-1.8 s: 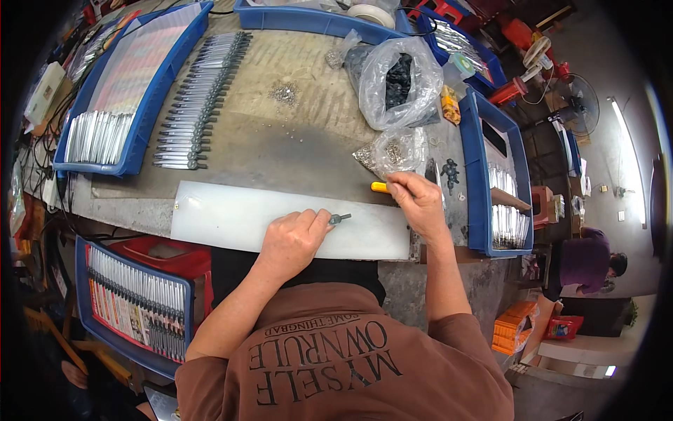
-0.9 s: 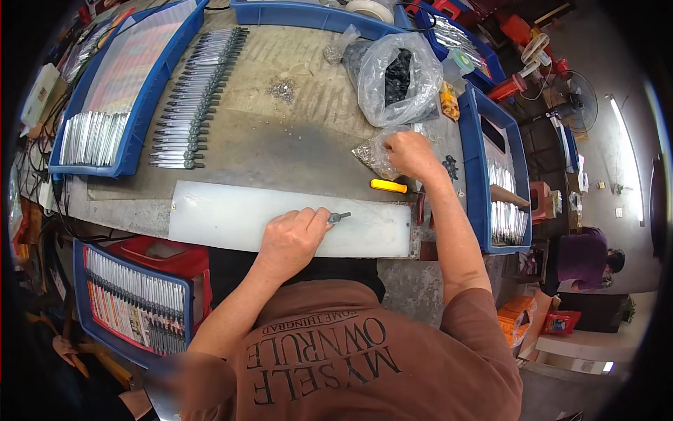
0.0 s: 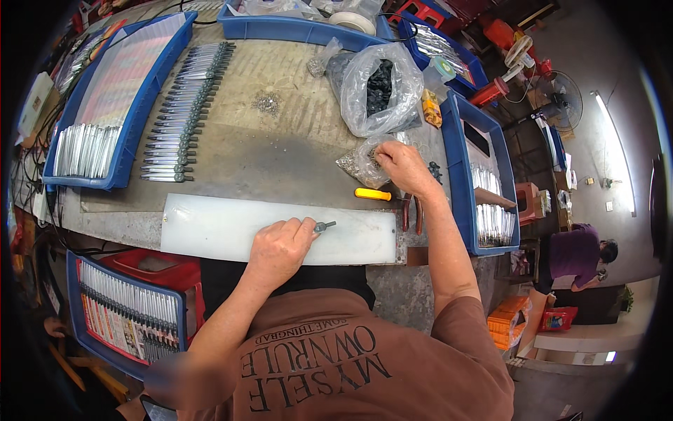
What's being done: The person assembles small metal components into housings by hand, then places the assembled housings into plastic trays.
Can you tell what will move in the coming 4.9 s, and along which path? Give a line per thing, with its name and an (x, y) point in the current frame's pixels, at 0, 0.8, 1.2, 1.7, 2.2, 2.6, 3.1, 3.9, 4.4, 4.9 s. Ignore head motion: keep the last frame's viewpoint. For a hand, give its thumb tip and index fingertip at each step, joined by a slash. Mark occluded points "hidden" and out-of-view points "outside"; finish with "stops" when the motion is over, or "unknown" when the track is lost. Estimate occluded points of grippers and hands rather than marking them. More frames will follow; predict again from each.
right hand: (380, 156)/(381, 153) (360, 191)/(363, 194) (334, 219)/(334, 215) (333, 226)/(332, 220) (335, 229)/(335, 223) (339, 231)/(337, 226) (333, 230)/(334, 226) (378, 159)/(378, 159) (378, 157)/(380, 158) (383, 158)/(385, 158)

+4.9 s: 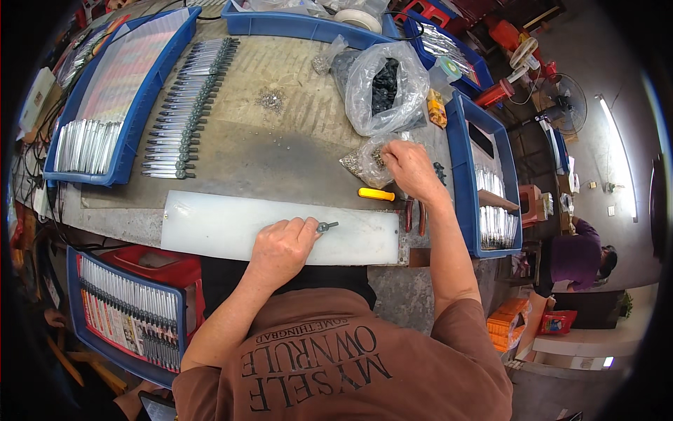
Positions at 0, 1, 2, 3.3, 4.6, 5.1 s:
tiny metal fastener: (381, 158) (362, 219) (332, 225) hidden hidden hidden
right hand: (387, 157)/(389, 157) (368, 222)/(371, 220) (337, 231)/(340, 228) (326, 226)/(325, 224) stops

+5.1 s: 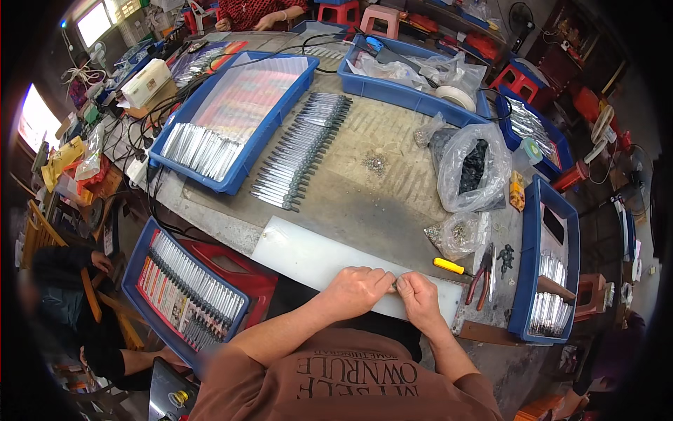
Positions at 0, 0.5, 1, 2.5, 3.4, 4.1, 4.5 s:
metal compass with dark green head: (394, 283) (393, 286) (390, 288) (313, 134) (320, 132) hidden hidden
left hand: (387, 287)/(382, 283) (388, 292)/(382, 286) (386, 292)/(381, 286) (314, 140)/(313, 135) (315, 133)/(322, 126) (229, 152)/(225, 139) (232, 163)/(222, 162)

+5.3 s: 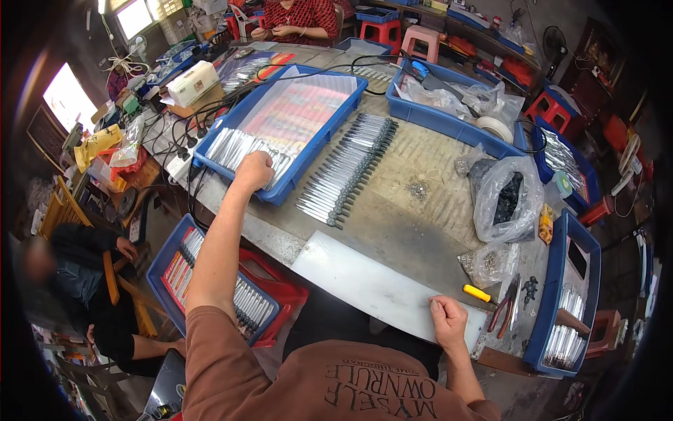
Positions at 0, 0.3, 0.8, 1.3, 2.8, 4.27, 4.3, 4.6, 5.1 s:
silver metal compass leg: hidden hidden (374, 238) (410, 293) (396, 281) (421, 300) stops
silver metal compass leg: hidden hidden hidden hidden (562, 321) (421, 315) (421, 315) (424, 310) (426, 308)
left hand: (269, 170)/(270, 166) (269, 158)/(271, 153) (375, 240)/(377, 233) (413, 298)/(419, 290) (401, 281)/(399, 273) (425, 301)/(429, 300) stops
right hand: (434, 302)/(434, 301) (434, 302)/(434, 300) (427, 300)/(428, 297) (408, 314)/(406, 318) (557, 333)/(557, 337) (421, 321)/(423, 318) stops

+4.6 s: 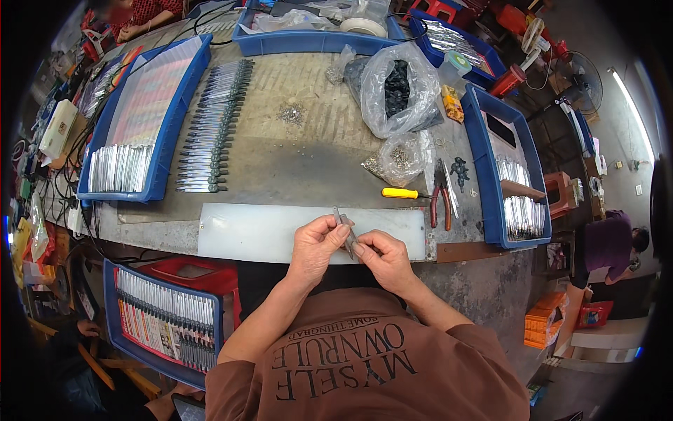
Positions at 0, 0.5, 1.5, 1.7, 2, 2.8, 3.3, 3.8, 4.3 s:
silver metal compass leg: (342, 226) (345, 231) (345, 230) (345, 230) (346, 231) (355, 248) (352, 220) (341, 209) (345, 210)
silver metal compass leg: (351, 235) (352, 232) (351, 233) (350, 233) (350, 234) (358, 249) (355, 223) (344, 210) (347, 213)
left hand: (346, 225)/(351, 225) (348, 228)/(354, 226) (349, 229)/(354, 229) (350, 229)/(354, 230) (350, 229)/(353, 231) (357, 257)/(355, 255) (353, 226)/(350, 216) (339, 216)/(333, 208) (342, 218)/(335, 213)
right hand: (356, 247)/(357, 244) (356, 244)/(354, 244) (353, 243)/(353, 243) (352, 242)/(352, 242) (351, 243)/(352, 242) (360, 248)/(364, 244) (356, 214)/(360, 221) (395, 96)/(397, 96) (393, 103)/(393, 100)

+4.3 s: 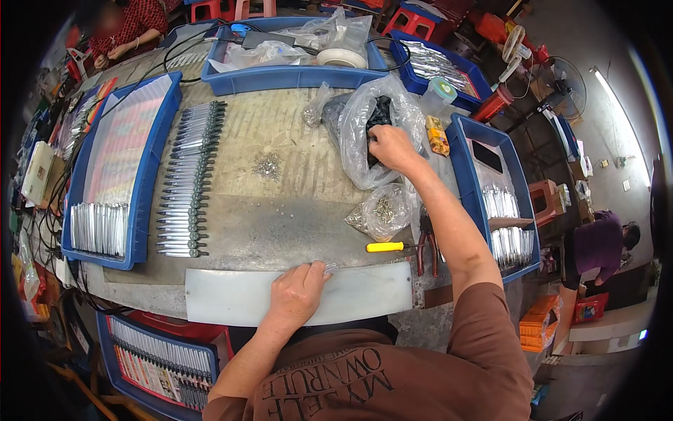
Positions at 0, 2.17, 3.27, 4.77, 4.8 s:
silver metal compass leg: (328, 267) (335, 290) (334, 303) (340, 302) (340, 303)
silver metal compass leg: (330, 270) (336, 293) (335, 305) (342, 305) (342, 305)
dark green plastic housing: hidden (351, 283) (344, 302) stops
left hand: (326, 274)/(318, 272) (329, 298)/(323, 292) (332, 309)/(328, 300) (339, 308)/(337, 296) (339, 308)/(338, 296)
right hand: (374, 142)/(373, 137) (356, 291)/(346, 277) (352, 308)/(342, 294) (356, 302)/(352, 295) (356, 302)/(352, 295)

